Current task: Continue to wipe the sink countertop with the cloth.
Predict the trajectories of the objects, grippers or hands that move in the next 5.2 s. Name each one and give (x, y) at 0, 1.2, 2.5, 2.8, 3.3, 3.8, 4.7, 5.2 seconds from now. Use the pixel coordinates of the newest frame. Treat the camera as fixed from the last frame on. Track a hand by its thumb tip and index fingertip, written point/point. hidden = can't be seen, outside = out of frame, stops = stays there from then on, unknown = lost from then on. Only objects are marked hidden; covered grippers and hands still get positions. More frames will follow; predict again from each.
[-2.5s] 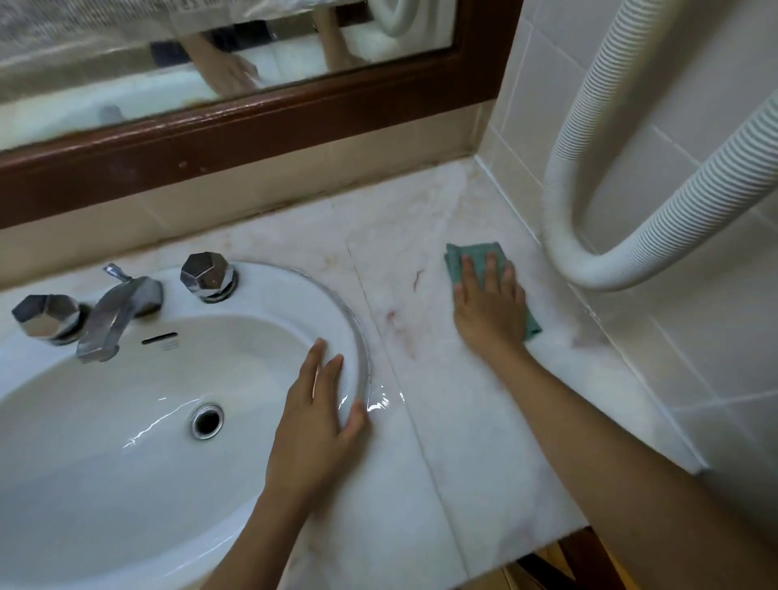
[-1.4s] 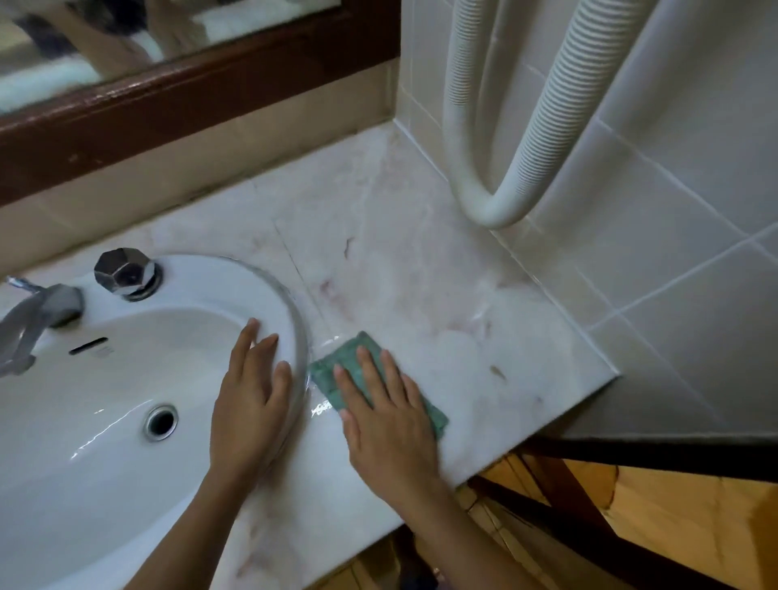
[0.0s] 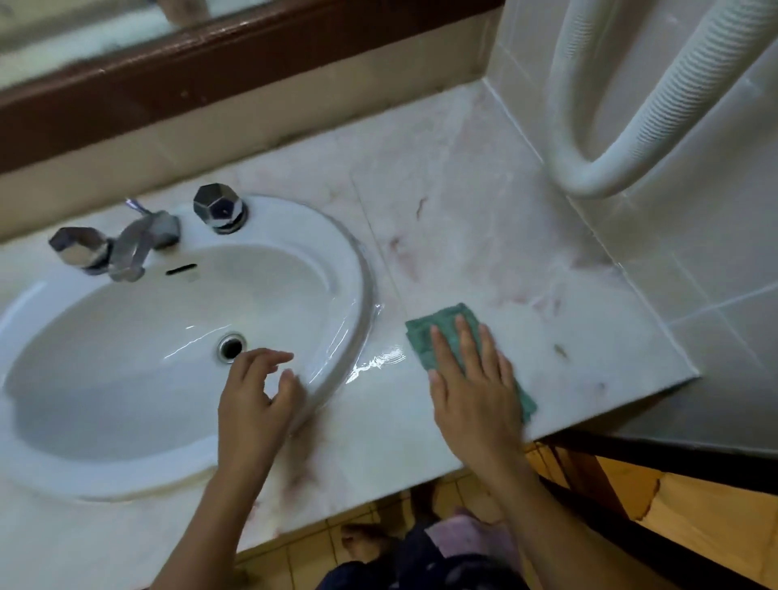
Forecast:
green cleaning cloth: (467, 365) (164, 568) outside outside outside outside outside outside
left hand: (289, 374)/(296, 358) outside outside outside outside outside outside outside
right hand: (437, 371)/(443, 329) outside/(160, 516) outside outside outside outside outside outside

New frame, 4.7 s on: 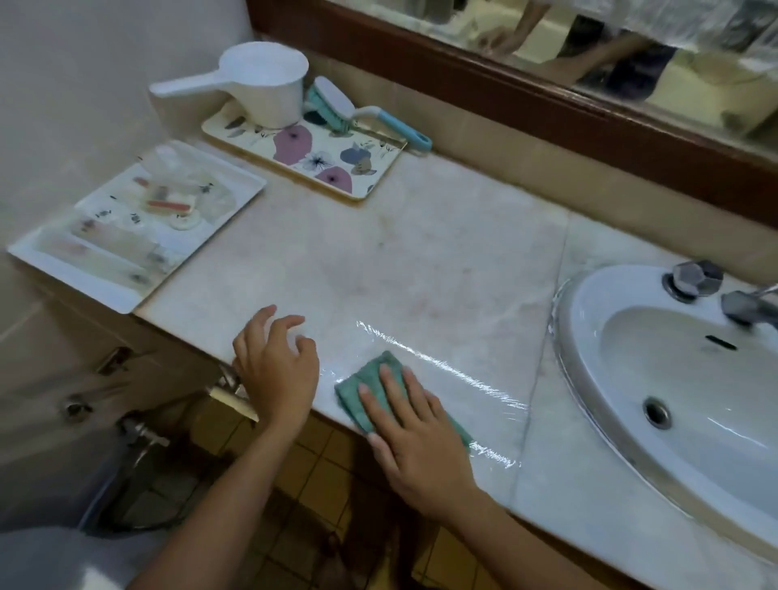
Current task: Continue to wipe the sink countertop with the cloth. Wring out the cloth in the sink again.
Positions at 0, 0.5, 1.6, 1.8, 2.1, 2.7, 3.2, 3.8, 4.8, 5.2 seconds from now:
green cleaning cloth: (395, 411) (429, 291) (744, 577) outside outside outside outside outside outside outside
left hand: (301, 342)/(304, 326) (279, 320)/(272, 302) (614, 461)/(626, 454) outside outside outside outside outside outside outside
right hand: (373, 432)/(365, 386) (401, 288)/(421, 262) (743, 565)/(722, 531) outside outside outside outside outside outside outside

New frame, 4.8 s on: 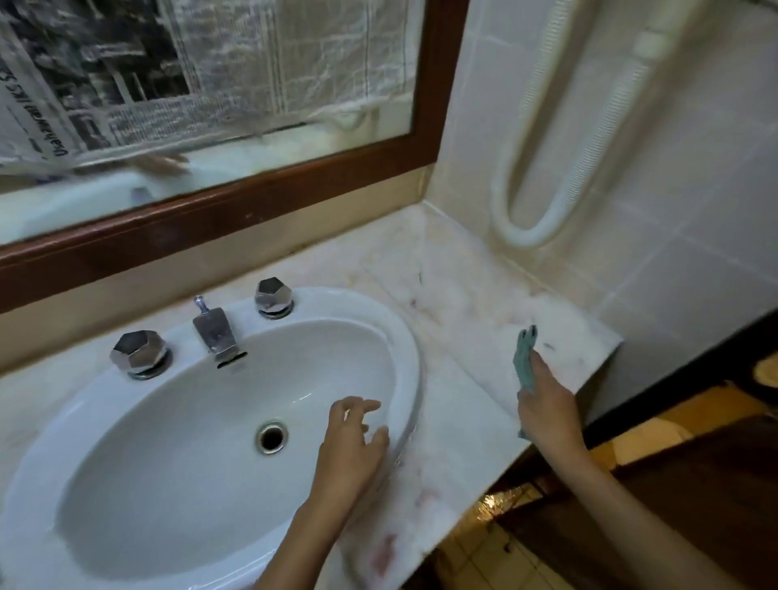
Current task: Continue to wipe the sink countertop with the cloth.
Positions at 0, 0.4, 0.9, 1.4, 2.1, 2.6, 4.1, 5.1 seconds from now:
green cleaning cloth: (525, 371) (500, 370) (444, 270) (513, 353) (518, 365) (512, 401) (361, 581) outside
left hand: (382, 426)/(380, 400) (415, 374)/(397, 351) (414, 377)/(391, 355) (416, 376)/(394, 354) (415, 376)/(398, 358) (410, 381)/(386, 382) outside outside
right hand: (522, 387)/(517, 354) (481, 367)/(470, 350) (425, 265)/(422, 250) (492, 352)/(479, 331) (499, 373)/(487, 342) (494, 417)/(481, 380) outside/(345, 536) outside

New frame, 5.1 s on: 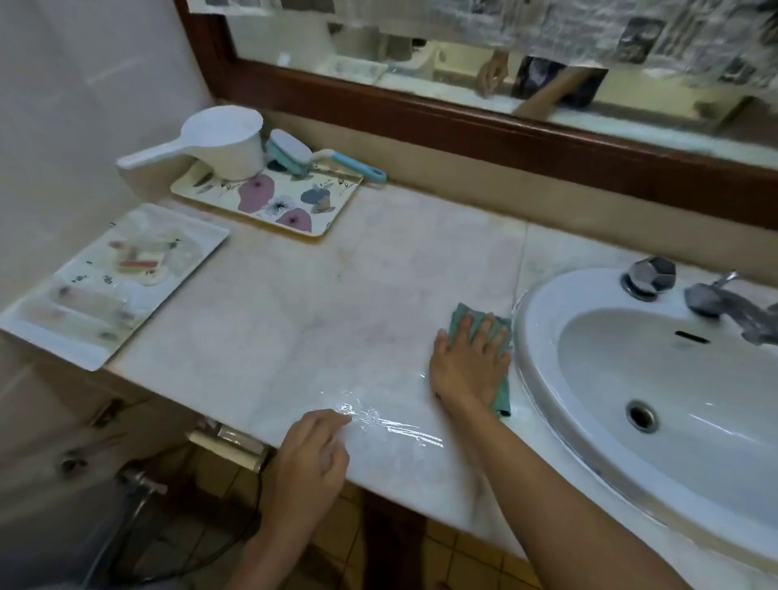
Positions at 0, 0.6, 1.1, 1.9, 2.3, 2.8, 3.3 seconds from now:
green cleaning cloth: (481, 355) (483, 305) (356, 372) (396, 325) (342, 399) (444, 358) (515, 252)
left hand: (336, 441)/(350, 420) (264, 349)/(269, 329) (224, 336)/(234, 322) (215, 332)/(222, 314) (255, 330)/(264, 312) (370, 311)/(377, 298) (374, 307)/(379, 294)
right hand: (447, 332)/(474, 314) (459, 298)/(473, 277) (332, 397)/(321, 362) (380, 334)/(376, 308) (313, 413)/(317, 371) (414, 354)/(428, 325) (494, 246)/(507, 231)

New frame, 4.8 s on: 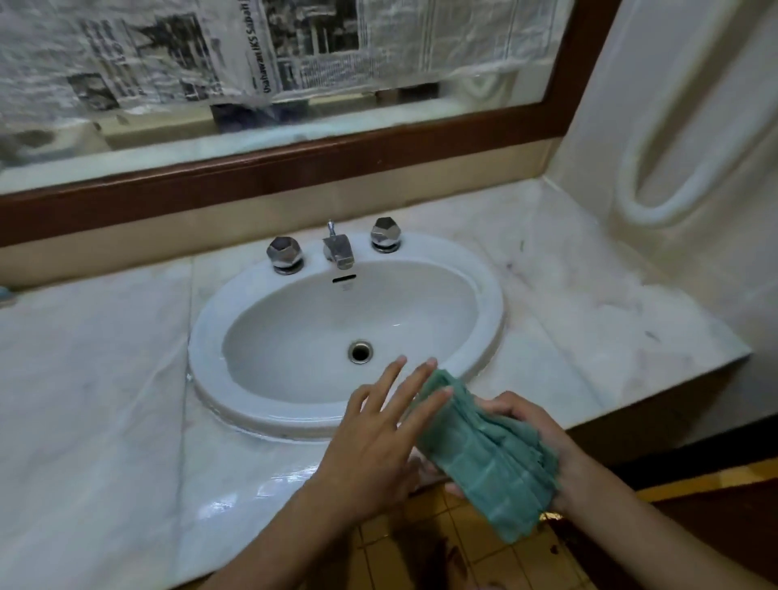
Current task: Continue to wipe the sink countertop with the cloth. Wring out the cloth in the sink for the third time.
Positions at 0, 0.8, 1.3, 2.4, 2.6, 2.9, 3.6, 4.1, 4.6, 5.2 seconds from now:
green cleaning cloth: (484, 453) (395, 272) (364, 253) (350, 240) (342, 259) (344, 273) (397, 335) (459, 345) (545, 328) (598, 259)
left hand: (424, 468)/(443, 389) (382, 292)/(370, 291) (378, 289)/(356, 273) (353, 270)/(333, 250) (350, 290)/(326, 267) (352, 299)/(323, 287) (371, 327)/(378, 317) (366, 371)/(371, 350) (490, 330)/(492, 314) (499, 317)/(487, 297)
right hand: (468, 413)/(429, 426) (409, 271)/(396, 272) (377, 261)/(361, 229) (368, 242)/(355, 211) (370, 268)/(345, 226) (365, 279)/(344, 239) (375, 331)/(384, 350) (460, 335)/(460, 329) (557, 327)/(551, 328) (583, 258)/(584, 247)

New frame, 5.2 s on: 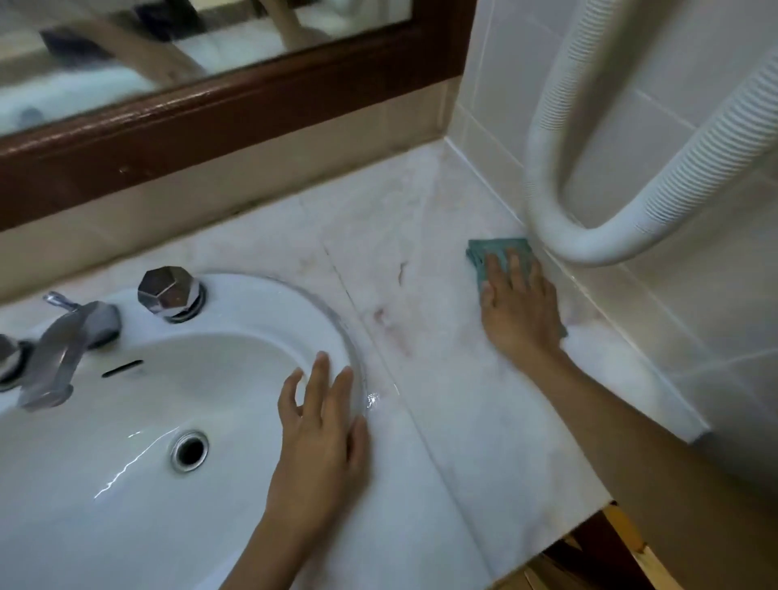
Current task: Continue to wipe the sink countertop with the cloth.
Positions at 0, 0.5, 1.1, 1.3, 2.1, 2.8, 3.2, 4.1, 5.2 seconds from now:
green cleaning cloth: (511, 282) (429, 379) (448, 379) (570, 346) (426, 450) outside outside outside outside
left hand: (353, 419)/(339, 380) (357, 419)/(342, 376) (361, 419)/(341, 375) (360, 420)/(342, 377) (327, 439)/(327, 412) outside outside outside outside
right hand: (488, 285)/(494, 260) (408, 405)/(398, 362) (425, 401)/(419, 358) (545, 345)/(555, 314) (392, 471)/(396, 415) outside/(300, 568) outside outside outside

